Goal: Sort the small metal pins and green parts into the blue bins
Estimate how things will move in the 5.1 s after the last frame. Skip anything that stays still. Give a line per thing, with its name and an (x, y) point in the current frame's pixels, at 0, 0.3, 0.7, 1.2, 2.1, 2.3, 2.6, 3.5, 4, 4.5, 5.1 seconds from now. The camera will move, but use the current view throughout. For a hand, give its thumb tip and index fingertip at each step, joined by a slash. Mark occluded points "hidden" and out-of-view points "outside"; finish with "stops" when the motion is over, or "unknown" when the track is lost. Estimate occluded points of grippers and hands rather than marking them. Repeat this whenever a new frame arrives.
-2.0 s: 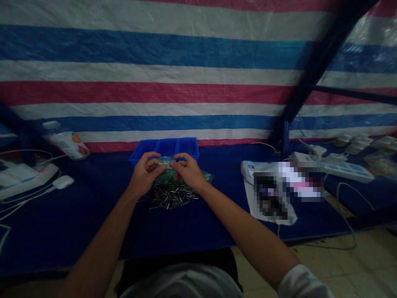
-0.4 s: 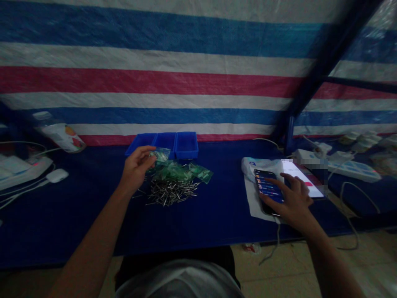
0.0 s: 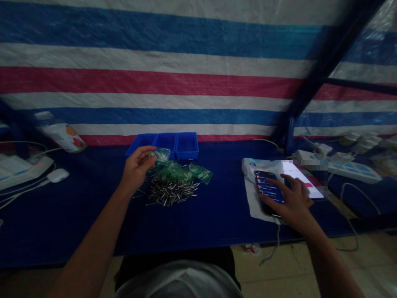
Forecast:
small green plastic packet: (161, 154) (160, 154) (159, 155) (159, 154) (159, 154) (160, 155) (159, 154) (157, 153) (155, 152) (154, 152) (151, 149)
left hand: (157, 157)/(155, 149) (157, 156)/(154, 148) (156, 156)/(154, 148) (156, 155)/(153, 148) (158, 158)/(150, 147) (158, 158)/(150, 147) (157, 158)/(149, 145) (155, 155)/(147, 144) (153, 154)/(145, 144) (153, 154)/(145, 143) (149, 152)/(143, 145)
right hand: (261, 193)/(266, 182) (262, 193)/(266, 181) (262, 192)/(266, 182) (263, 193)/(266, 182) (262, 192)/(266, 181) (262, 192)/(266, 181) (262, 192)/(266, 181) (262, 192)/(266, 183) (283, 213)/(281, 204) (276, 224)/(272, 212) (248, 225)/(245, 217)

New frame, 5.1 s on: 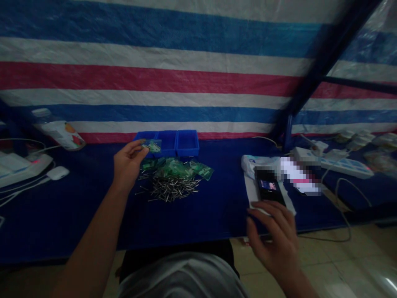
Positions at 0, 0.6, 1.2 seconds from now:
small green plastic packet: (153, 146) (149, 143) (146, 160)
left hand: (150, 149)/(145, 141) (147, 147)/(139, 143) (132, 162)/(134, 152)
right hand: (248, 218)/(245, 210) (263, 222)/(270, 210) (147, 159)/(154, 165)

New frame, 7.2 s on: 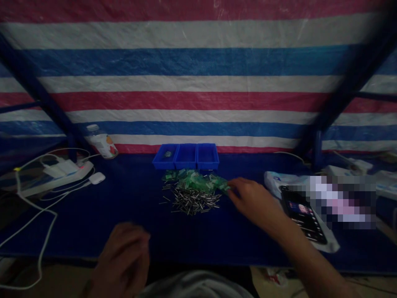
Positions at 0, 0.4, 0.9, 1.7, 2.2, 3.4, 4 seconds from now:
small green plastic packet: hidden hidden hidden (191, 172) (186, 174) (170, 154) (170, 154)
left hand: (146, 240)/(157, 234) (201, 176)/(207, 175) (185, 169)/(187, 167) (188, 170)/(189, 169) (179, 164)/(183, 169) (190, 173)/(191, 170) (190, 169)/(189, 172)
right hand: (232, 191)/(228, 190) (224, 186)/(224, 186) (224, 178)/(215, 171) (198, 171)/(194, 171) (201, 175)/(198, 176) (194, 175)/(197, 165) (192, 174)/(192, 161)

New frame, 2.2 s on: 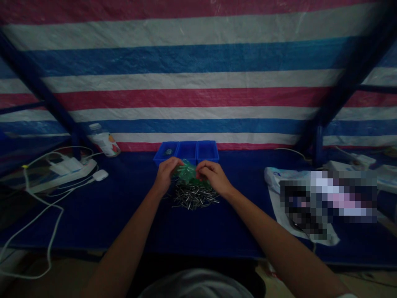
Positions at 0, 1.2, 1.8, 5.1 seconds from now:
small green plastic packet: (187, 171) (171, 151) stops
small green plastic packet: hidden (192, 172) (191, 167) (169, 158)
left hand: (179, 159)/(183, 165) (190, 168)/(191, 165) (190, 165)/(189, 168) (161, 155)/(161, 153)
right hand: (201, 170)/(197, 171) (194, 170)/(197, 161) (192, 168)/(192, 156) unknown

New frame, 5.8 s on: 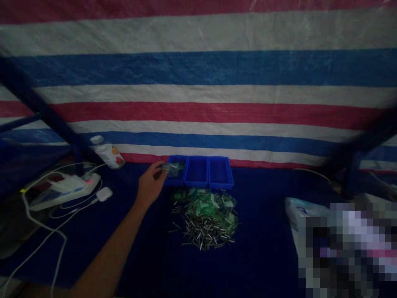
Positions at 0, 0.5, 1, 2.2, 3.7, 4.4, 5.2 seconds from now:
small green plastic packet: hidden hidden (223, 193) (206, 194) (179, 179) stops
left hand: (164, 168)/(161, 161) (177, 193)/(179, 187) (203, 190)/(206, 184) (199, 193)/(199, 184) (193, 191)/(194, 186) (200, 198)/(204, 193) (201, 197)/(203, 192)

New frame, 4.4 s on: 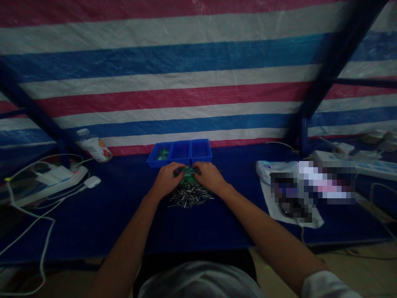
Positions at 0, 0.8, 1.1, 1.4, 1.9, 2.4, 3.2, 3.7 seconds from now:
left hand: (183, 171)/(187, 168) (184, 169)/(186, 166) (183, 169)/(186, 166) (183, 168)/(186, 165) (182, 168)/(185, 166) (183, 168)/(185, 166) (186, 168)/(185, 166) (182, 166)/(177, 172)
right hand: (196, 173)/(192, 168) (201, 176)/(195, 166) (200, 174)/(194, 166) (199, 173)/(193, 166) (197, 173)/(195, 165) (197, 174)/(194, 165) (190, 163)/(185, 162) (187, 166)/(184, 166)

